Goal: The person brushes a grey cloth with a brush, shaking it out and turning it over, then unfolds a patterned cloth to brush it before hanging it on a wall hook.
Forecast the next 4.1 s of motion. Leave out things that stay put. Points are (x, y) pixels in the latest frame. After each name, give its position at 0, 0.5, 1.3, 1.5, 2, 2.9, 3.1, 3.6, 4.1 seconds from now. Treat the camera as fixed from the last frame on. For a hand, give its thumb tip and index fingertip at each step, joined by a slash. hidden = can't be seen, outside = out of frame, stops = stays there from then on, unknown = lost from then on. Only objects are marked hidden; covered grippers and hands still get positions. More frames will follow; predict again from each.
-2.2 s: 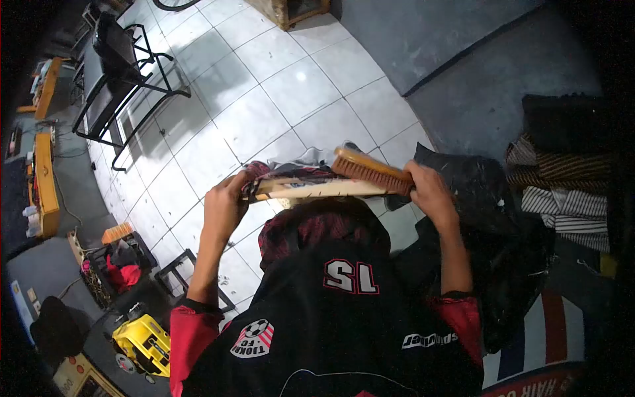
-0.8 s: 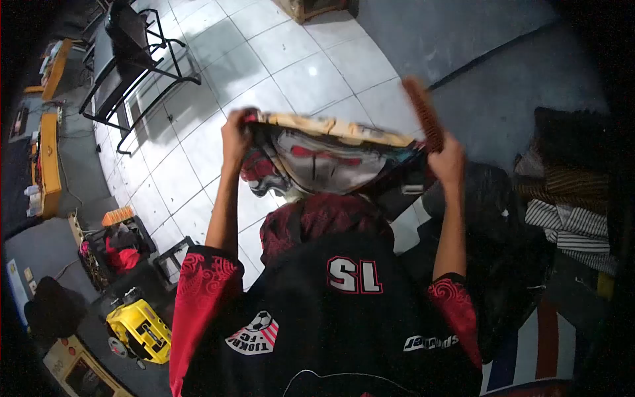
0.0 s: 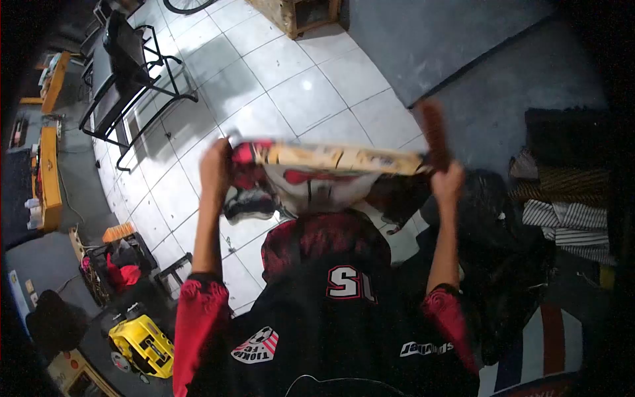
patterned barber cape: (325, 177) (324, 176) (312, 204) (312, 211) (307, 210) (310, 202) (308, 200) (310, 155) (321, 178)
wooden brush: (434, 136) (382, 214) (448, 184) (411, 196) (437, 200) (418, 185) (428, 179) (431, 112) (383, 212)
left hand: (231, 159)/(230, 146) (243, 222)/(245, 197) (207, 212)/(206, 211) (215, 218)/(221, 205) (208, 212)/(212, 203) (216, 225)/(220, 215) (216, 210)/(220, 201) (199, 118)/(198, 109) (258, 237)/(259, 231)
right hand: (440, 171)/(442, 162) (399, 225)/(400, 218) (424, 209)/(438, 198) (415, 229)/(420, 212) (415, 230)/(421, 216) (427, 204)/(429, 198) (416, 201)/(421, 194) (439, 138)/(445, 126) (394, 234)/(394, 224)

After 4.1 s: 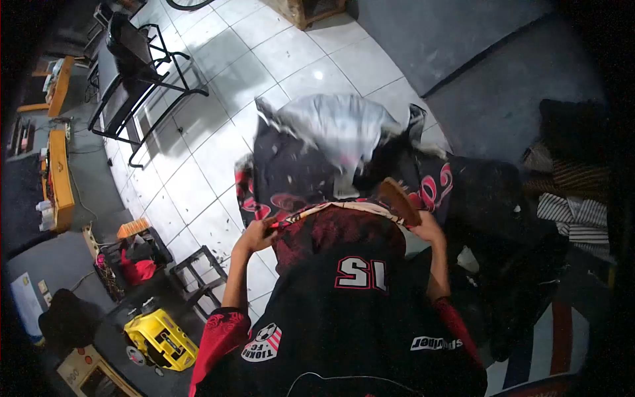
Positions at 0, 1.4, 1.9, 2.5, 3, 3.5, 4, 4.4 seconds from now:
patterned barber cape: (337, 169) (367, 231) (443, 228) (538, 196) (586, 176) hidden hidden hidden
wooden brush: (400, 202) (481, 276) (472, 262) (567, 237) hidden hidden hidden hidden
left hand: (274, 229)/(275, 223) (302, 188)/(307, 190) (449, 205)/(444, 203) (590, 186)/(593, 193) unknown
right hand: (410, 225)/(411, 215) (439, 268)/(448, 254) (476, 275)/(481, 249) (566, 248)/(573, 229) unknown

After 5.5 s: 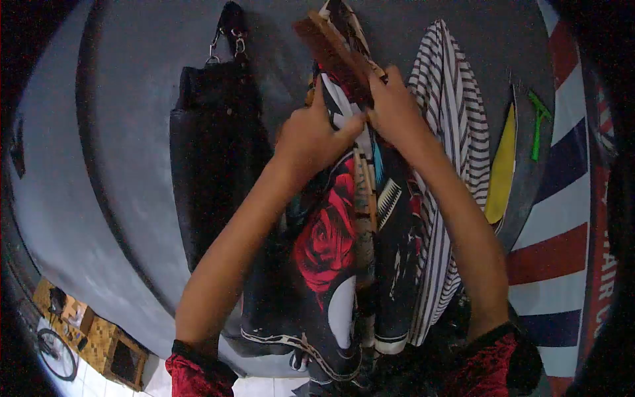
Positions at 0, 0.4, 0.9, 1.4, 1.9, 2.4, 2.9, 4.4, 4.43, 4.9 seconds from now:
patterned barber cape: (342, 218) (353, 233) (352, 215) (346, 224) (346, 230) (352, 247) (352, 247) hidden hidden hidden
wooden brush: (337, 58) (344, 100) (342, 172) (338, 235) (333, 308) (336, 373) outside hidden hidden hidden
left hand: (360, 119)/(314, 84) (360, 190)/(327, 125) (349, 246)/(328, 192) (353, 295)/(340, 261) (331, 332)/(328, 310) (311, 386)/(304, 374) outside unknown
right hand: (372, 102)/(370, 75) (383, 141)/(378, 103) (376, 213)/(372, 183) (366, 260)/(363, 238) (352, 317)/(345, 303) (347, 384)/(346, 370) outside unknown

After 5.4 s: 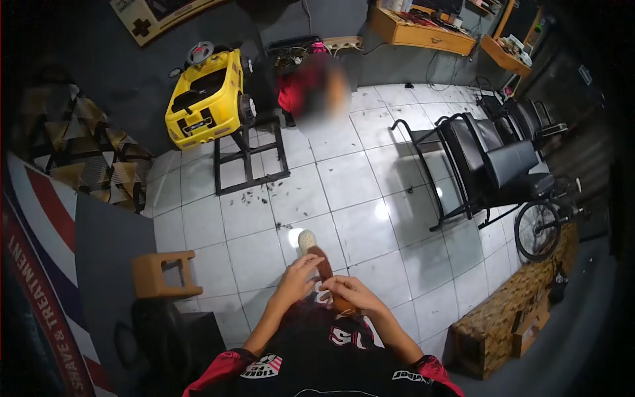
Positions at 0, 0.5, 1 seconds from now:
wooden brush: (328, 279) (323, 154) (335, 87)
left hand: (316, 277)/(322, 259) (292, 161)/(293, 152) (316, 97)/(314, 93)
right hand: (332, 286)/(324, 285) (324, 168)/(317, 161) (338, 91)/(331, 90)

